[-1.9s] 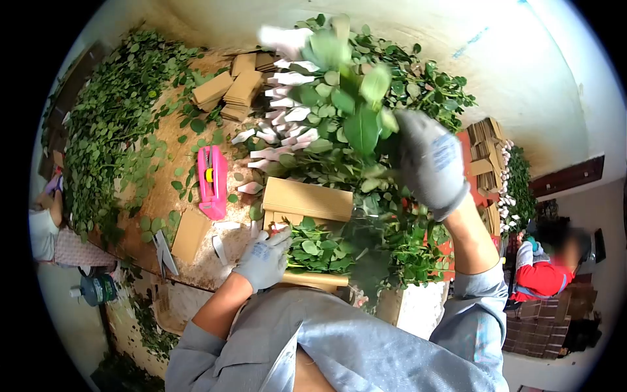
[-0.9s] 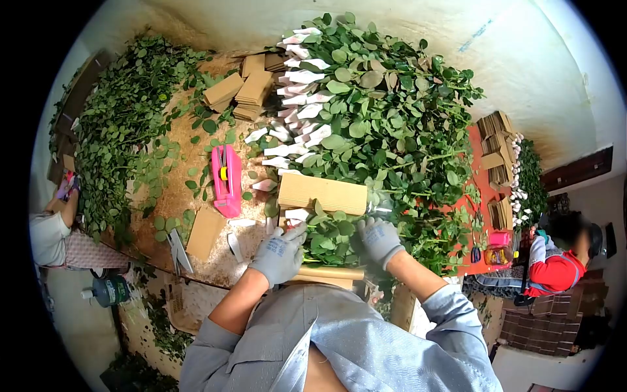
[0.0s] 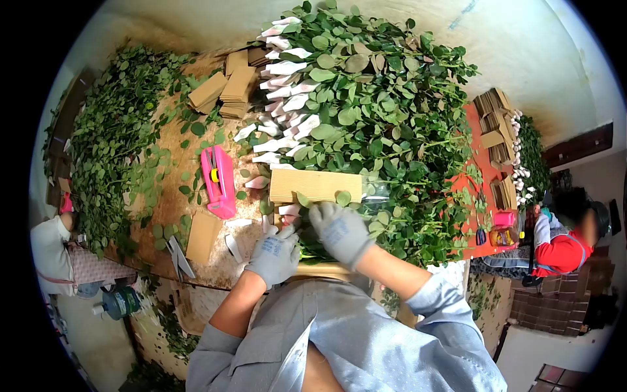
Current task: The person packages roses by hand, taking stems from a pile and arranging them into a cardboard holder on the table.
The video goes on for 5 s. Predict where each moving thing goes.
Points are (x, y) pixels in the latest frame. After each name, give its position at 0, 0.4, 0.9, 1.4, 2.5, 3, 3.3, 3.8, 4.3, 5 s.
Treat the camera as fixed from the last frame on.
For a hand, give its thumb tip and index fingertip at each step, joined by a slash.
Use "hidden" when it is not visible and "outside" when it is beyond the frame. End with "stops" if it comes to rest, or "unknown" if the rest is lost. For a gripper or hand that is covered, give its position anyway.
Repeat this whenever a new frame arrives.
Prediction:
white foam bud sleeve: (289, 210) (286, 209) (281, 209) hidden (255, 213) stops
left hand: (295, 250)/(296, 235) (297, 250)/(296, 238) (284, 235)/(287, 219) (273, 222)/(273, 214) (294, 249)/(295, 233) (294, 249)/(295, 232) (302, 244)/(299, 221) (307, 241)/(304, 215) (307, 242)/(305, 217) (270, 268)/(261, 245)
right hand: (320, 224)/(320, 213) (304, 217)/(306, 208) (302, 217)/(301, 205) (304, 218)/(302, 205) (303, 219)/(303, 207) (308, 221)/(305, 209) (319, 228)/(315, 211) (359, 223)/(367, 206) (355, 225)/(364, 215) (330, 264)/(336, 257)

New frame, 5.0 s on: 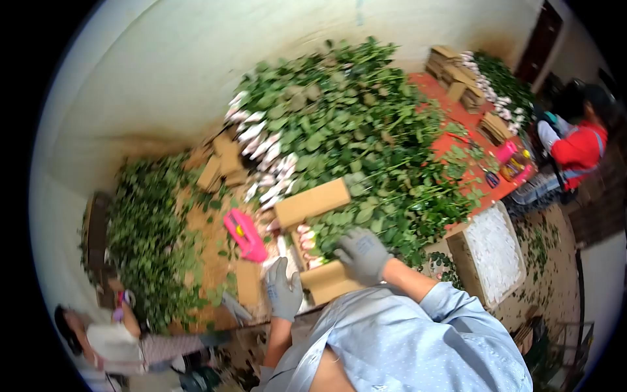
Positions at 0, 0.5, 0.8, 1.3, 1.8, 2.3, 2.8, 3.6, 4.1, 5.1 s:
large corrugated cardboard wrapper: (321, 234) (329, 240) (327, 240) (328, 231) (324, 240) (315, 246) (320, 246) (319, 231) (321, 230) (325, 234)
left hand: (297, 276)/(285, 261) (312, 300)/(304, 289) (318, 296)/(309, 286) (322, 277)/(306, 281) (323, 286)/(311, 284) (317, 285)/(311, 281) (320, 290)/(318, 289) (278, 266)/(306, 258) (323, 253)/(321, 241) (294, 259)/(291, 260)
right hand: (339, 252)/(344, 246) (338, 254)/(345, 251) (339, 254)/(344, 252) (338, 264)/(340, 253) (341, 266)/(345, 255) (350, 263)/(350, 255) (346, 262)/(346, 251) (346, 252)/(339, 245) (327, 217)/(322, 207) (313, 238)/(303, 228)

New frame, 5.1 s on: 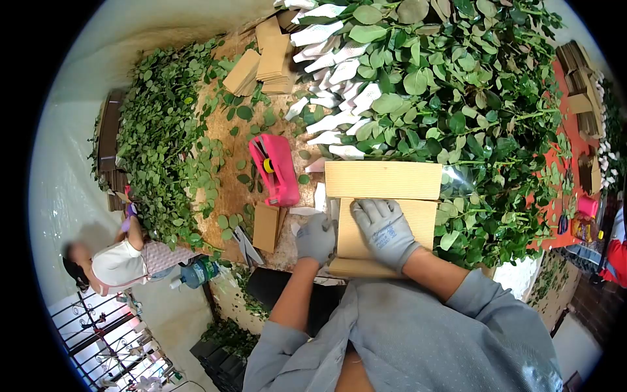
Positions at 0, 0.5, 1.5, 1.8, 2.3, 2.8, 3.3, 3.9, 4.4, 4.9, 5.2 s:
small cardboard divider: (265, 226) (265, 226) (265, 226) (265, 226) (265, 226) (265, 226) (266, 219) (285, 228) (356, 229) (367, 231) (366, 228)
white foam bud sleeve: (320, 196) (321, 196) (302, 239) (314, 225) (221, 300) hidden hidden hidden hidden hidden hidden
bunch of white foam sleeves: (308, 214) (314, 195) (300, 235) (312, 221) (222, 298) hidden hidden hidden hidden hidden hidden
left hand: (331, 225)/(326, 222) (323, 203)/(316, 202) (301, 246)/(295, 239) (315, 235)/(309, 228) (228, 302)/(224, 307) (239, 252)/(231, 244) (270, 237)/(244, 219) (282, 237)/(283, 229) (355, 229)/(355, 219) (345, 229)/(342, 219) (365, 278)/(362, 255)
right hand: (366, 226)/(358, 206) (366, 227)/(357, 207) (365, 226)/(356, 206) (366, 226)/(356, 208) (366, 225)/(355, 210) (366, 228)/(354, 210) (365, 226)/(356, 210) (366, 226)/(356, 210) (372, 236)/(368, 222) (376, 219)/(386, 221) (376, 218)/(389, 217)

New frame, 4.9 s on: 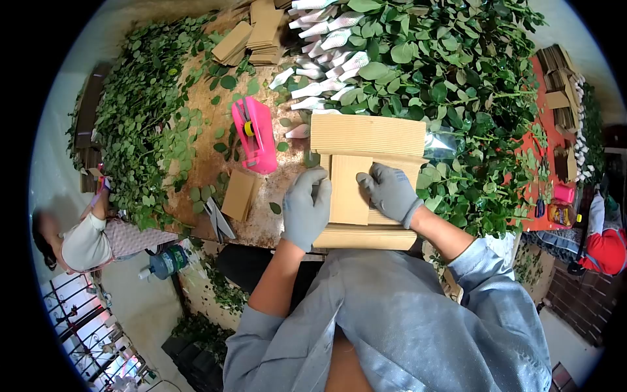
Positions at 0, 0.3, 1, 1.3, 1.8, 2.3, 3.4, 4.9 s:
pink rose with leafy stem: hidden hidden hidden hidden (434, 114) (478, 93) (408, 193) (391, 218)
white foam bud sleeve: hidden hidden hidden hidden hidden (408, 54) (346, 191) hidden
left hand: (328, 185)/(325, 176) (349, 239)/(346, 214) (349, 239)/(355, 216) (348, 237)/(357, 218) (347, 238)/(356, 221) (349, 236)/(357, 223) (346, 236)/(354, 220) (197, 265)/(192, 268)
right hand: (360, 177)/(369, 182) (359, 177)/(372, 179) (353, 195)/(347, 175) (388, 157)/(385, 125) (441, 120)/(440, 117) (493, 115)/(496, 97) (387, 203)/(389, 186) (358, 221)/(347, 212)

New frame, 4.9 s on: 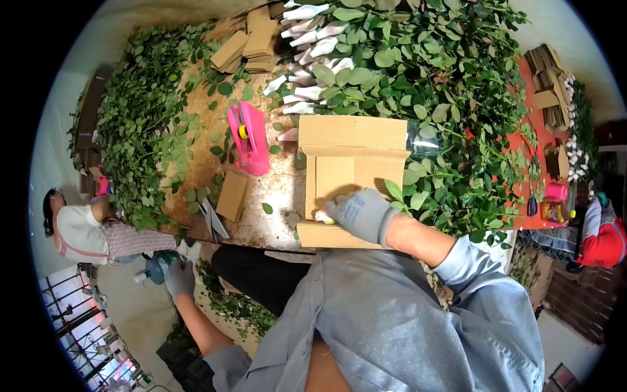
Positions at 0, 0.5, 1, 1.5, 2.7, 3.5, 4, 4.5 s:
pink rose with leafy stem: hidden hidden hidden (414, 125) (403, 201) (376, 201) (374, 196) (373, 201)
white foam bud sleeve: hidden hidden hidden hidden (332, 179) (323, 201) (312, 197) (277, 200)
left hand: (190, 262)/(186, 265) (300, 246)/(300, 226) (330, 232)/(335, 216) (330, 231)/(334, 216) (329, 231)/(334, 217) (314, 214)/(314, 200) (290, 201)/(286, 198) (333, 233)/(337, 220)
right hand: (343, 215)/(333, 208) (344, 212)/(331, 204) (350, 193)/(341, 177) (410, 127)/(409, 121) (388, 196)/(381, 177) (341, 202)/(336, 191) (345, 202)/(343, 188) (343, 205)/(338, 190)

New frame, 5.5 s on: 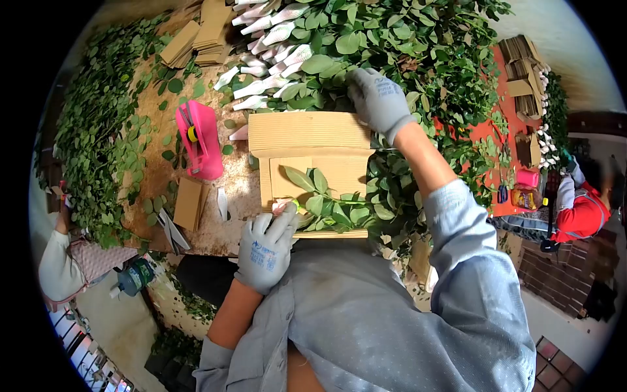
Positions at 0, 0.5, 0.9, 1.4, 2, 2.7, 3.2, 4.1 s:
pink rose with leafy stem: (343, 203) (345, 200) (351, 206) (348, 223) stops
leafy rose with white sleeve: (348, 90) (356, 90) (374, 76) (313, 162) hidden hidden hidden hidden
leafy rose with white sleeve: hidden hidden hidden hidden hidden outside hidden (406, 103)
right hand: (353, 88)/(350, 78) (361, 91)/(359, 81) (381, 80)/(375, 69) (303, 178)/(302, 167) unknown

